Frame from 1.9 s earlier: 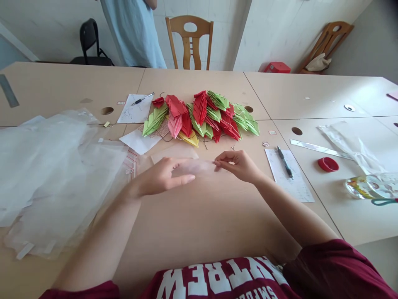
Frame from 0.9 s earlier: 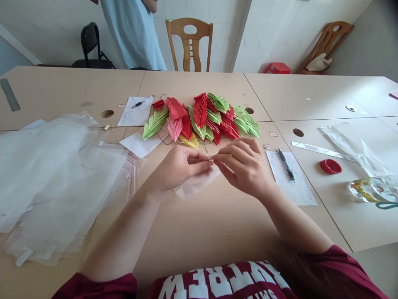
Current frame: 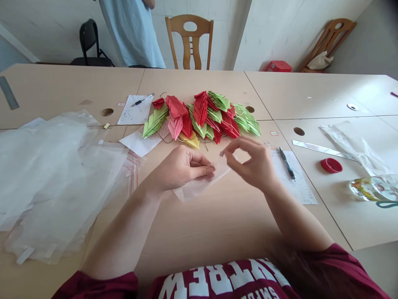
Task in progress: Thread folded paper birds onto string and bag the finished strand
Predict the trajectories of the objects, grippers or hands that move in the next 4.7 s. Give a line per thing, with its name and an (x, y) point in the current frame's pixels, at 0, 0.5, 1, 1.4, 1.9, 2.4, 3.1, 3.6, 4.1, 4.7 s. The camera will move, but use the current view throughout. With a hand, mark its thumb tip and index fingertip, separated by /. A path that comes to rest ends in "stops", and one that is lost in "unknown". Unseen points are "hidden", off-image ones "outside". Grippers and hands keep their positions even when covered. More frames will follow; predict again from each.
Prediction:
translucent plastic bag: (200, 181) (199, 175) (200, 175) (199, 171) (199, 173) (203, 181) (211, 182) (201, 178) stops
left hand: (219, 171)/(217, 174) (211, 160)/(205, 172) (211, 160)/(203, 172) (211, 162)/(206, 161) (212, 163)/(209, 164) (218, 168)/(215, 156) (194, 190)/(194, 169) (217, 188)/(217, 165) (222, 193)/(222, 165) (222, 195)/(222, 166)
right hand: (230, 152)/(228, 156) (273, 139)/(270, 142) (271, 147)/(269, 149) (274, 148)/(267, 144) (260, 141)/(254, 136) (227, 166)/(218, 164) (247, 183)/(240, 180) (227, 191)/(217, 181) (225, 191)/(221, 176) (220, 175)/(218, 176)

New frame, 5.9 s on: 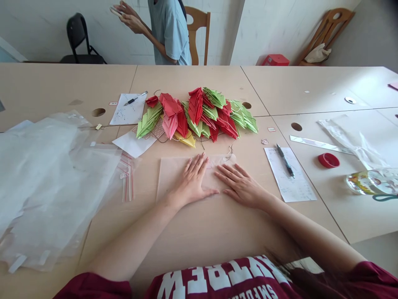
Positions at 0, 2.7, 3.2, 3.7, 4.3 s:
left hand: (218, 192)/(209, 158) (164, 186)/(157, 162) stops

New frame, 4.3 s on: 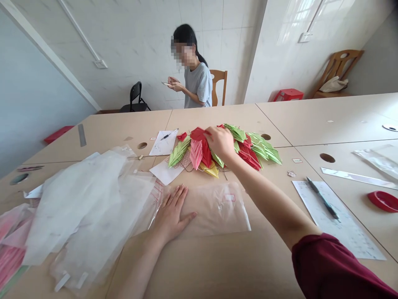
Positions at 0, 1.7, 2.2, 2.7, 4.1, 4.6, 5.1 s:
strand of stacked red paper birds: (199, 135) (236, 186) (209, 187) (208, 188) (226, 184) stops
single red folded paper bird: (182, 137) (182, 137) (182, 137) (184, 134) (228, 195) (214, 192) (224, 206)
short piece of string: hidden hidden hidden hidden (257, 240) (242, 218) (245, 190)
right hand: (208, 134)/(206, 135) (336, 177)/(328, 181) (282, 186)/(288, 192) (280, 189)/(280, 194) outside (262, 238)/(249, 231) (253, 189)/(257, 187)

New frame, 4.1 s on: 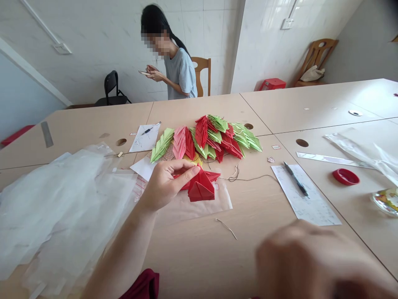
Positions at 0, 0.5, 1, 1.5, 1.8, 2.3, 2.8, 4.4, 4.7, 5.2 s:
single red folded paper bird: (201, 188) (190, 186) (197, 199) (195, 200) (194, 200) (193, 196) (196, 194) (193, 187) (195, 188) (205, 185)
short piece of string: (226, 228) (225, 207) (221, 181) (224, 178) (224, 177) (282, 142) (287, 157) hidden hidden hidden
left hand: (199, 170)/(200, 177) (192, 170)/(193, 175) (222, 188)/(224, 191) (217, 183)/(217, 184) (215, 179)/(214, 184) (204, 173)/(202, 179) (200, 174)/(198, 176) (196, 180)/(194, 179) (200, 175)/(202, 176) (202, 177)/(202, 171)
right hand: outside/(240, 291) (242, 223)/(231, 218) (226, 179)/(231, 177) (232, 180)/(228, 181) (237, 178)/(231, 181) (285, 141)/(285, 143) (293, 154)/(292, 155) (326, 168)/(322, 165) (330, 162)/(329, 160) (214, 181)/(214, 182)

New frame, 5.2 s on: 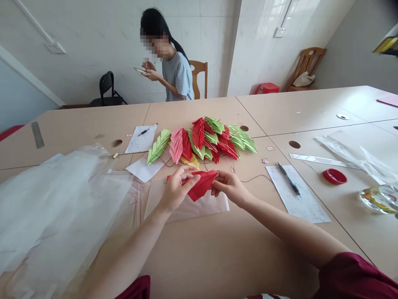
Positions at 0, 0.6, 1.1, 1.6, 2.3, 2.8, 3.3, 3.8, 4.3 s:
strand of stacked red paper birds: (192, 178) (192, 178) (192, 178) (192, 178) (194, 181) (205, 182) (208, 181) stops
single red folded paper bird: (201, 185) (207, 196) (206, 192) (209, 201) (240, 219) stops
left hand: (199, 177)/(199, 171) (195, 194)/(199, 191) (196, 198)/(201, 193) (193, 202)/(200, 202) (176, 186)/(167, 186) (184, 181)/(183, 185) (186, 184)/(188, 187) (183, 182)/(183, 189) (182, 183)/(185, 181)
right hand: (210, 181)/(210, 183) (212, 194)/(214, 187) (214, 193)/(207, 193) (215, 192)/(211, 196) (232, 190)/(228, 190) (188, 198)/(183, 176) (189, 195)/(185, 181) (191, 192)/(187, 180) (189, 196)/(187, 181)

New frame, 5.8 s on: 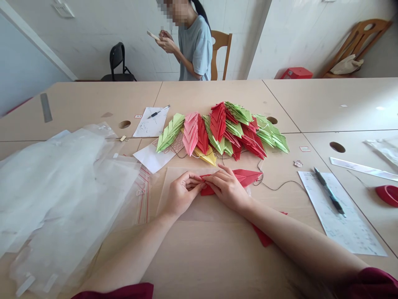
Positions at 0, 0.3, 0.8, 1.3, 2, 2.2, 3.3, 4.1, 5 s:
right hand: (209, 183)/(202, 180) (209, 182)/(206, 183) (212, 180)/(211, 182) (210, 181)/(210, 184) stops

